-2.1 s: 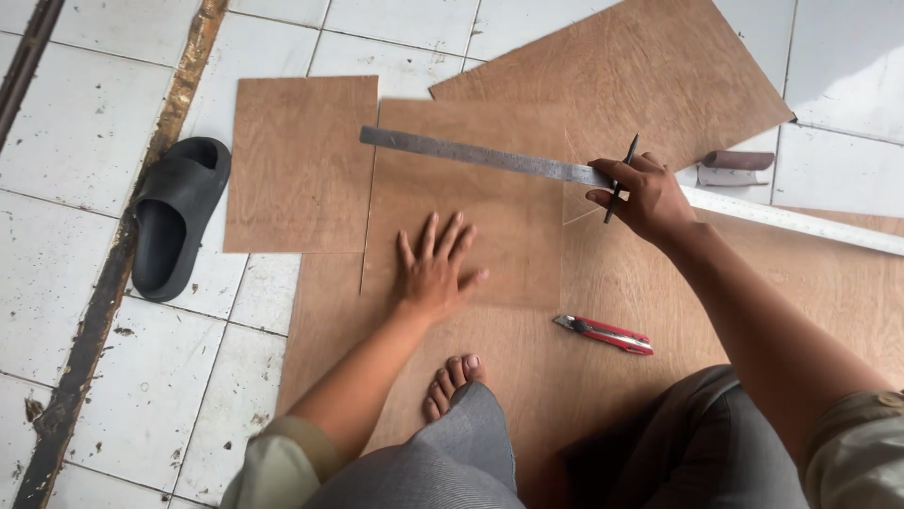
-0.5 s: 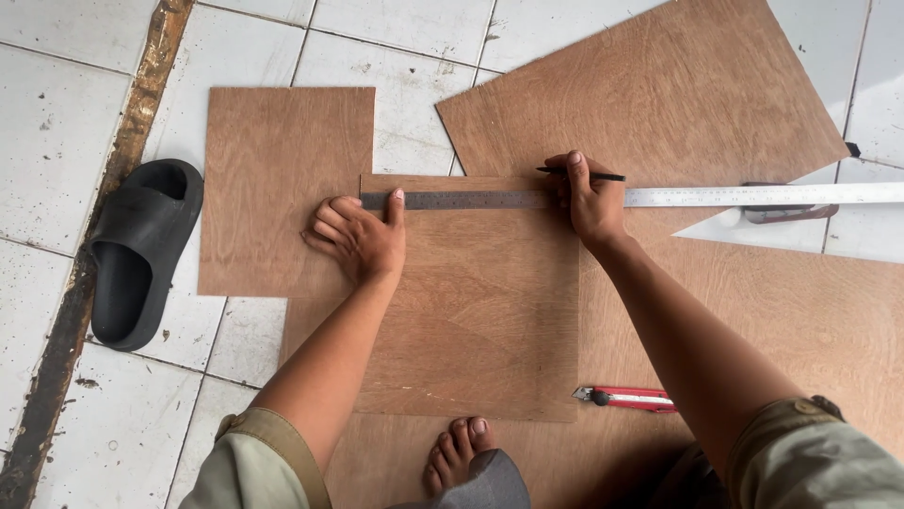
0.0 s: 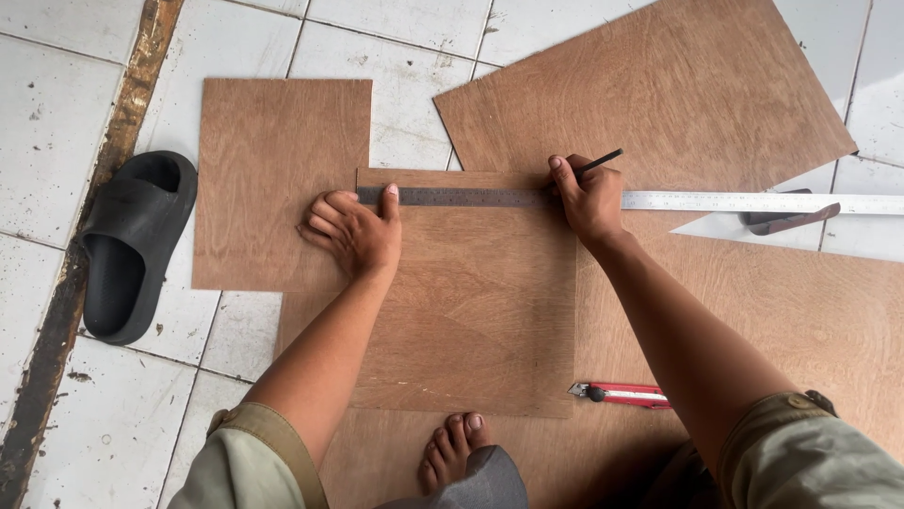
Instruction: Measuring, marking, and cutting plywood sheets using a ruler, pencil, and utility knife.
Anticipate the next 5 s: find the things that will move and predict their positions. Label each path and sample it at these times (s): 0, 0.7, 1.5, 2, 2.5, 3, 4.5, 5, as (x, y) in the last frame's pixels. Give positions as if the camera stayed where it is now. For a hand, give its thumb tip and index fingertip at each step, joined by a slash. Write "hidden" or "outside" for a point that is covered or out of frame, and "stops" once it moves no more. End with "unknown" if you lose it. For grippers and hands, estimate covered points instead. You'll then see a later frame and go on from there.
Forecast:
long steel ruler: (661, 201) (659, 202) (672, 198) (642, 180) (490, 200) (485, 213) (492, 205) (489, 200)
black pencil: (586, 167) (582, 175) (692, 202) (606, 171) (616, 216) (624, 256) (642, 119) (642, 119)
red utility knife: (623, 394) (623, 394) (623, 394) (623, 394) (623, 394) (623, 394) (550, 334) (547, 334)
small plywood panel with scuffed edge: (465, 290) (465, 290) (455, 295) (434, 248) stops
left hand: (393, 189)/(355, 198) (391, 190)/(354, 199) (486, 335)/(480, 267) (495, 249)/(472, 211) (507, 255)/(493, 234) (502, 284)/(491, 263) (486, 199)/(462, 144) (485, 200)/(468, 143)
right hand: (553, 160)/(548, 180) (547, 163)/(545, 184) (648, 218)/(658, 183) (560, 163)/(574, 146) (462, 129)/(477, 110) (603, 243)/(637, 202) (529, 360)/(538, 302) (537, 358)/(541, 300)

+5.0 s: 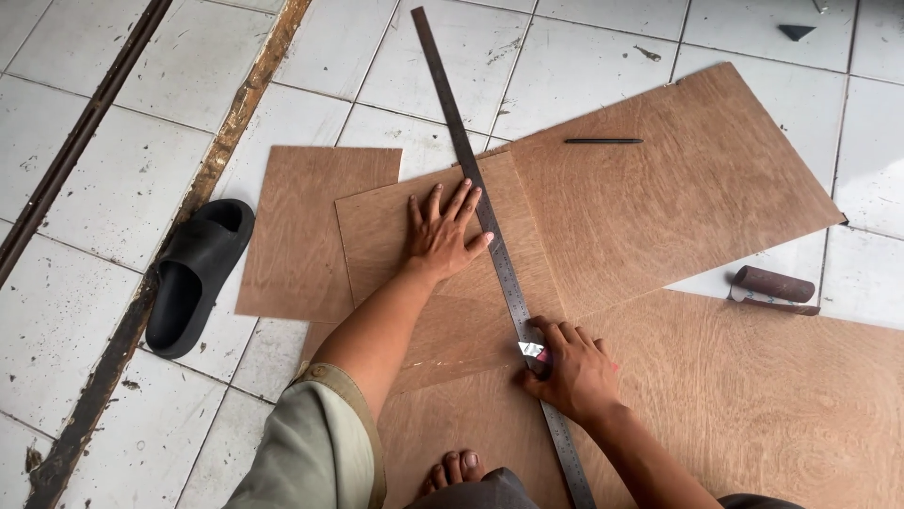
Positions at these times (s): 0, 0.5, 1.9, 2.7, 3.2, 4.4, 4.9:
long steel ruler: (492, 230) (491, 231) (483, 226) (486, 224) (486, 226) (481, 203) (480, 197)
red utility knife: (544, 356) (542, 358) (547, 388) (549, 381) (548, 380) (496, 165) (486, 159)
left hand: (490, 234)/(477, 188) (490, 234)/(477, 187) (487, 244)/(466, 184) (492, 245)/(469, 186) (494, 249)/(469, 184) stops
right hand: (532, 375)/(537, 319) (529, 378)/(532, 322) (524, 384)/(550, 363) (531, 391)/(546, 355) (530, 390)/(545, 354) (489, 165)/(496, 190) (484, 162)/(495, 179)

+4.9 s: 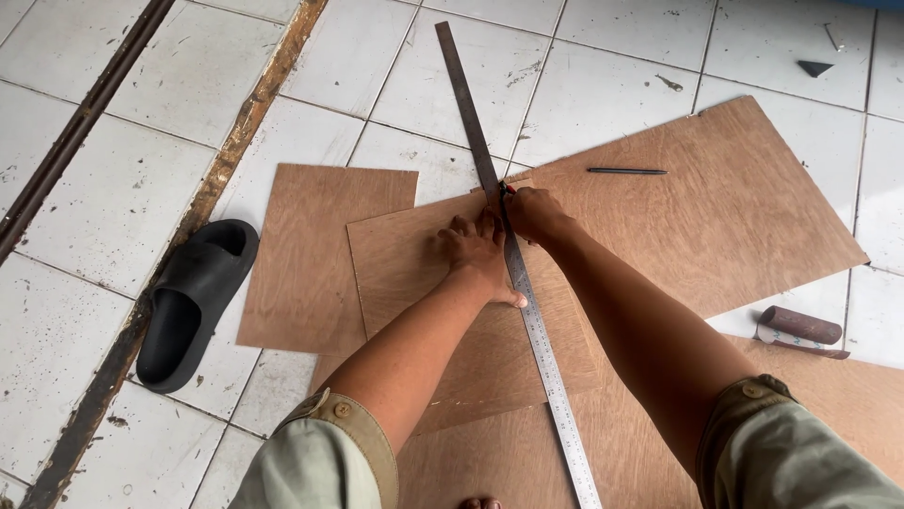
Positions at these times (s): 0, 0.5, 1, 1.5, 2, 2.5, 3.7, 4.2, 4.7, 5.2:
long steel ruler: (510, 243) (510, 247) (507, 247) (506, 247) (509, 261) (508, 260) (377, 359) stops
red utility knife: (513, 199) (516, 217) (530, 281) (553, 378) (567, 420) (599, 408) (559, 240) (496, 162) (492, 162) (525, 242)
left hand: (526, 304)/(499, 227) (523, 305)/(497, 225) (511, 304)/(490, 222) (515, 309)/(490, 230) (516, 308)/(486, 228) (517, 322)/(523, 271) (528, 375)/(531, 310) (535, 366)/(526, 297) (534, 363)/(526, 298) (517, 363)/(521, 308)
right hand: (512, 204)/(520, 219) (517, 225)/(525, 237) (536, 280)/(544, 295) (554, 396)/(560, 400) (561, 430)/(569, 446) (586, 425)/(597, 427) (557, 246)/(553, 261) (490, 162)/(504, 188) (491, 166)/(509, 192) (526, 247)/(539, 262)

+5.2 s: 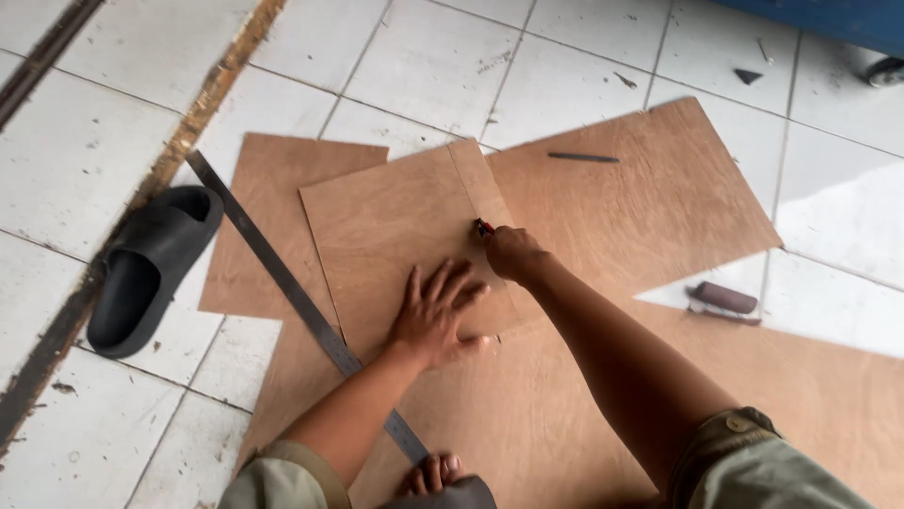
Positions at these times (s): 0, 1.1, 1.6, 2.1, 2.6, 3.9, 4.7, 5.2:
red utility knife: (487, 232) (552, 312) (617, 296) (618, 310) (803, 292) hidden (687, 404) (687, 404)
small plywood panel with scuffed edge: (415, 247) (420, 244) (480, 233) (467, 243) (513, 273) (487, 391) (529, 326) (529, 326)
medium rectangular plywood sheet: (621, 209) (621, 209) (621, 209) (621, 209) (621, 209) (604, 211) (736, 190) (766, 213)
narrow plywood strip: hidden hidden (608, 312) (616, 319) (892, 298) outside stops
curled dark sandpaper: (723, 301) (723, 301) (723, 301) (723, 301) (723, 301) (585, 280) (717, 215) (647, 333)
left hand: (478, 343)/(483, 291) (398, 312)/(353, 294) (414, 260)/(387, 264) (434, 288)/(380, 271) (467, 303)/(445, 299) (502, 317)/(492, 304) (479, 373)/(466, 306) (440, 282)/(413, 272)
right hand: (489, 237)/(500, 252) (521, 305)/(529, 304) (597, 276)/(591, 305) (585, 309)/(600, 308) (794, 263)/(763, 276) (578, 299)/(595, 294) (685, 232)/(699, 227) (598, 329)/(617, 331)

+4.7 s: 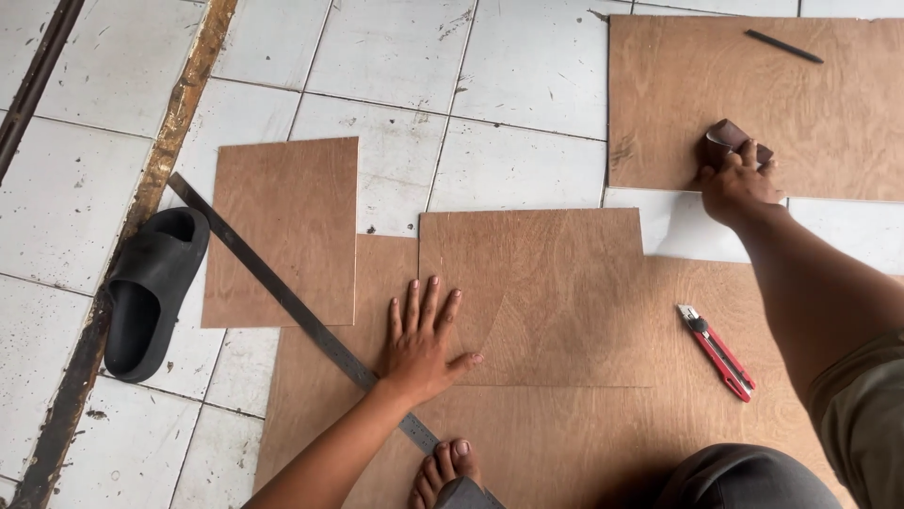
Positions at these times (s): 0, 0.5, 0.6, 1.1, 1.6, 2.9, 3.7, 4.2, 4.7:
small plywood panel with scuffed edge: (534, 297) (534, 297) (534, 297) (534, 297) (534, 297) (534, 297) (534, 297) (569, 269) (587, 245)
small rectangular plywood panel: (282, 233) (282, 233) (282, 233) (282, 233) (282, 233) (517, 239) (440, 262) (463, 264) (410, 258)
curled dark sandpaper: (736, 146) (616, 269) (637, 275) (690, 284) (737, 237) stops
left hand: (481, 355)/(455, 288) (428, 265)/(404, 257) (420, 277)/(409, 253) (375, 293)/(360, 282) (434, 316)/(406, 279) (440, 275)/(424, 249) (360, 295)/(353, 266) (371, 287)/(366, 262) (317, 287)/(315, 257)
right hand: (709, 168)/(729, 158) (603, 297)/(625, 296) (616, 299)/(638, 302) (714, 312)/(719, 302) (624, 323)/(660, 305) (531, 363)/(529, 337) (554, 342)/(574, 317) (598, 308)/(590, 308) (678, 296)/(663, 298)

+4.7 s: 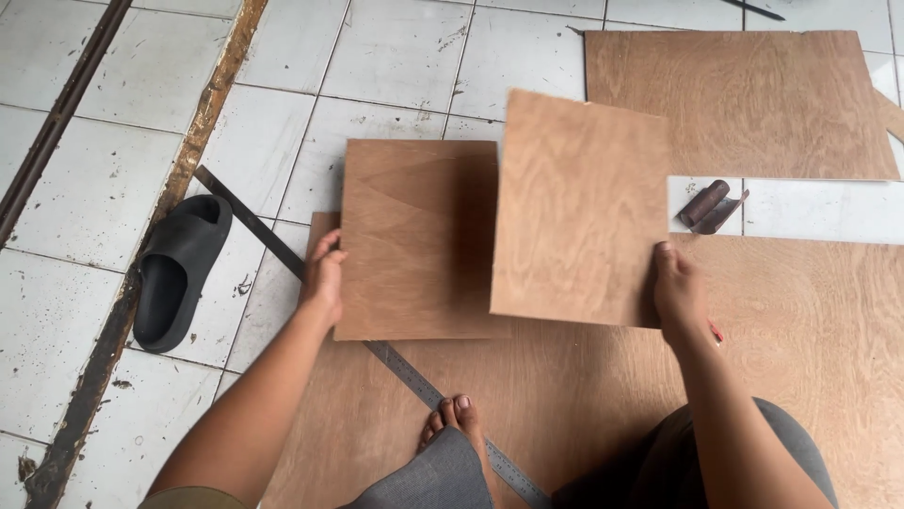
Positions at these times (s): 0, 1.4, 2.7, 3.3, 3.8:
small plywood panel with scuffed edge: (581, 212) (515, 199) (524, 149) (499, 100) (499, 100)
small rectangular plywood panel: (422, 239) (263, 180) (413, 219) (426, 240) (421, 250)
curled dark sandpaper: (710, 206) (710, 206) (710, 206) (688, 202) (533, 236)
left hand: (345, 254)/(342, 230) (177, 205)/(206, 231) (339, 230)/(355, 254) (447, 272)/(426, 227) (457, 328)/(446, 270)
right hand: (661, 245)/(650, 253) (571, 278)/(566, 272) (496, 199)/(506, 175) (650, 193)/(707, 189) (537, 260)/(521, 238)

